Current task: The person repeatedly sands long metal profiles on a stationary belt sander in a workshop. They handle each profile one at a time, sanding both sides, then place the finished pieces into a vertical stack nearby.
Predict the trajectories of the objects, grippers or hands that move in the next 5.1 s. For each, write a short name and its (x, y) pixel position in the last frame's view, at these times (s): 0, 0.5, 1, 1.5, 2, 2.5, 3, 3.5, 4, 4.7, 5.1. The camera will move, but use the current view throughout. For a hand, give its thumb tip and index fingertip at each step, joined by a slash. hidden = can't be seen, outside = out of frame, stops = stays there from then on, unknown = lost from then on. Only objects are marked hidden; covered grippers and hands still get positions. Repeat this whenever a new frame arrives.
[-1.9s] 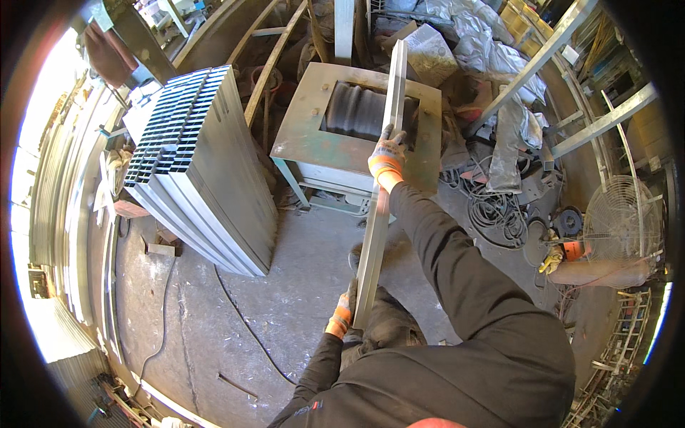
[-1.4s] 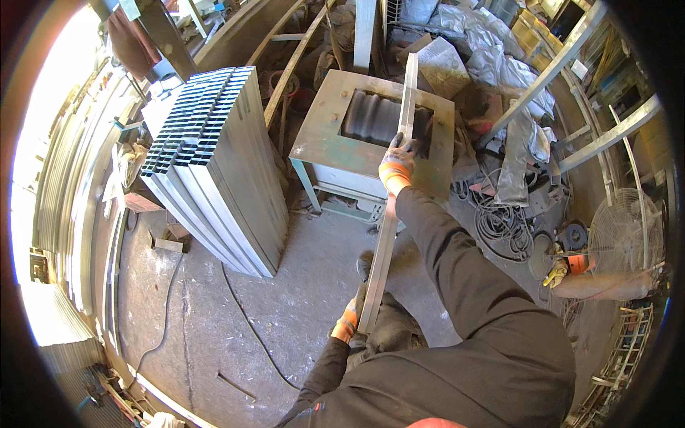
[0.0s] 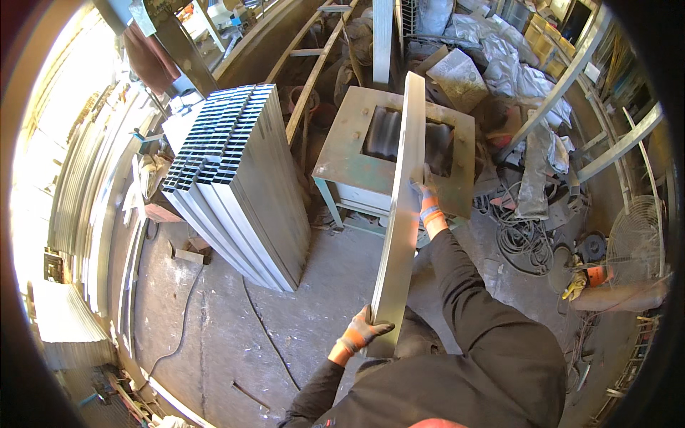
long metal channel profile: (404, 214) (401, 195) (405, 184) (408, 194) (372, 245) (351, 313) (330, 332) (340, 336) (331, 346) (333, 341) (326, 329)
left hand: (391, 326)/(381, 309) (384, 298)/(368, 285) (389, 286)/(375, 273) (385, 310)/(370, 299) (352, 364)/(334, 353) (333, 414)/(322, 403) (306, 418)/(302, 408) (308, 419)/(313, 408) (311, 425)/(317, 421) (314, 427)/(317, 418) (310, 423)/(314, 413)
right hand: (412, 175)/(425, 161) (402, 157)/(412, 134) (406, 148)/(416, 129) (406, 170)/(418, 147) (359, 227)/(386, 202) (337, 320)/(369, 292) (334, 333)/(332, 320) (358, 322)/(335, 333) (353, 325)/(331, 324) (346, 330)/(328, 329) (338, 342)/(314, 345)

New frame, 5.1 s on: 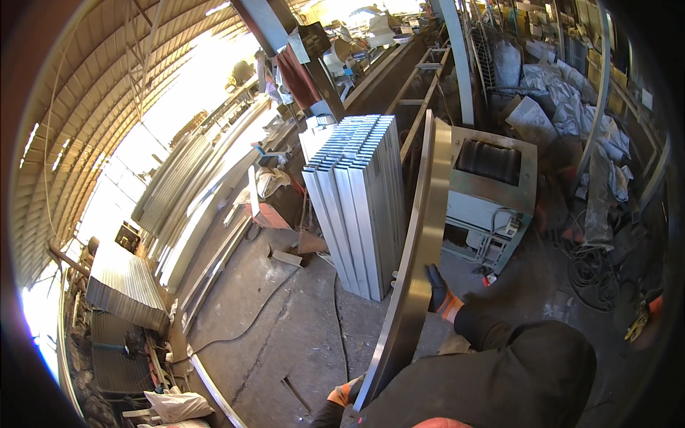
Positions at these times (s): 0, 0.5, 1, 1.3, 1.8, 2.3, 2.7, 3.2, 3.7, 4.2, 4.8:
long metal channel profile: (418, 267) (423, 271) (424, 276) (422, 279) (421, 279) (437, 258) (477, 212) (491, 165) (484, 183) (459, 244) (460, 241)
left hand: (367, 385)/(374, 378) (371, 391)/(365, 375) (377, 395)/(367, 376) (381, 398)/(373, 379) (379, 400)/(368, 388) (382, 370)/(371, 363) (440, 285)/(435, 291) (470, 203)/(467, 213) (456, 251)/(449, 253) (409, 323)/(403, 327) (408, 346)/(395, 337)
right hand: (428, 265)/(408, 268) (432, 265)/(417, 267) (425, 281)/(427, 273) (419, 261)/(443, 253) (415, 260)/(439, 248) (426, 251)/(452, 232) (470, 191)/(479, 179) (487, 143)/(492, 136) (478, 164)/(481, 157) (451, 225)/(458, 223) (444, 242)/(457, 224)

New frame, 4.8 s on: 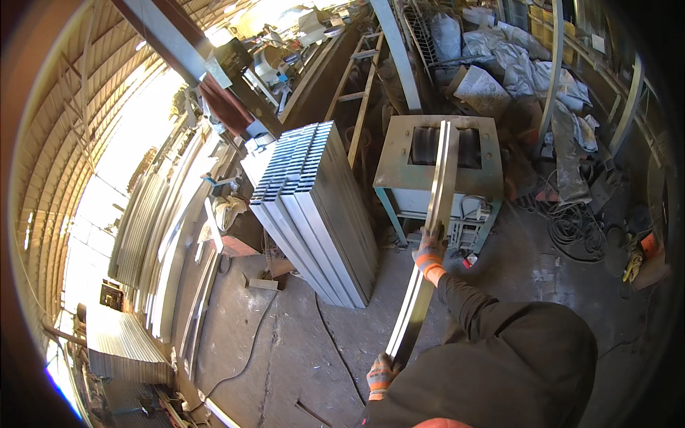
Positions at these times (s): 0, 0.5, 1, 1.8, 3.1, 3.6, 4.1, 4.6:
long metal channel profile: (430, 246) (438, 186) (449, 155) (441, 244) (290, 233) (442, 252) (445, 206) (446, 166)
left hand: (401, 362)/(386, 355) (423, 275)/(424, 283) (434, 228)/(436, 215) (416, 335)/(414, 341) (328, 379)/(301, 371) (394, 384)/(390, 382) (421, 297)/(414, 311) (433, 234)/(429, 230)
right hand: (414, 250)/(423, 228) (443, 170)/(442, 153) (435, 136)/(441, 126) (425, 231)/(433, 214) (306, 283)/(301, 248) (450, 203)/(452, 198) (427, 190)/(434, 173) (439, 136)/(440, 126)

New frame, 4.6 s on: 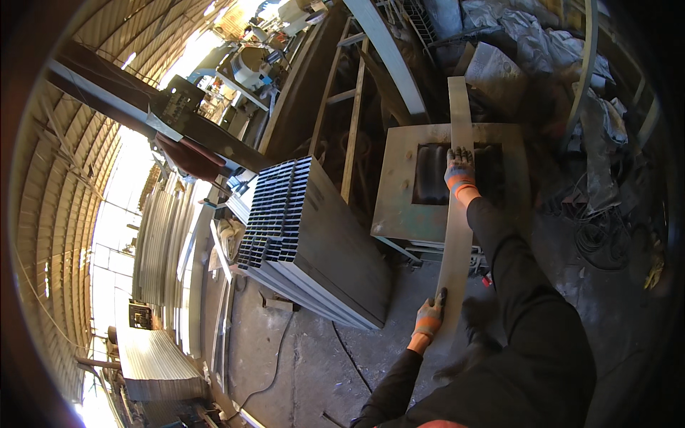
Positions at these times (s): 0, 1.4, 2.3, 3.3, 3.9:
long metal channel profile: (460, 209) (444, 314) (466, 206) (448, 335) (464, 253)
left hand: (442, 301)/(438, 292) (405, 421)/(393, 412) (460, 314)/(441, 310) outside/(405, 427) (441, 355)/(429, 358)
right hand: (450, 163)/(451, 147) (427, 309)/(432, 286) (457, 168)/(458, 149) (438, 337)/(441, 317) (464, 231)/(460, 214)

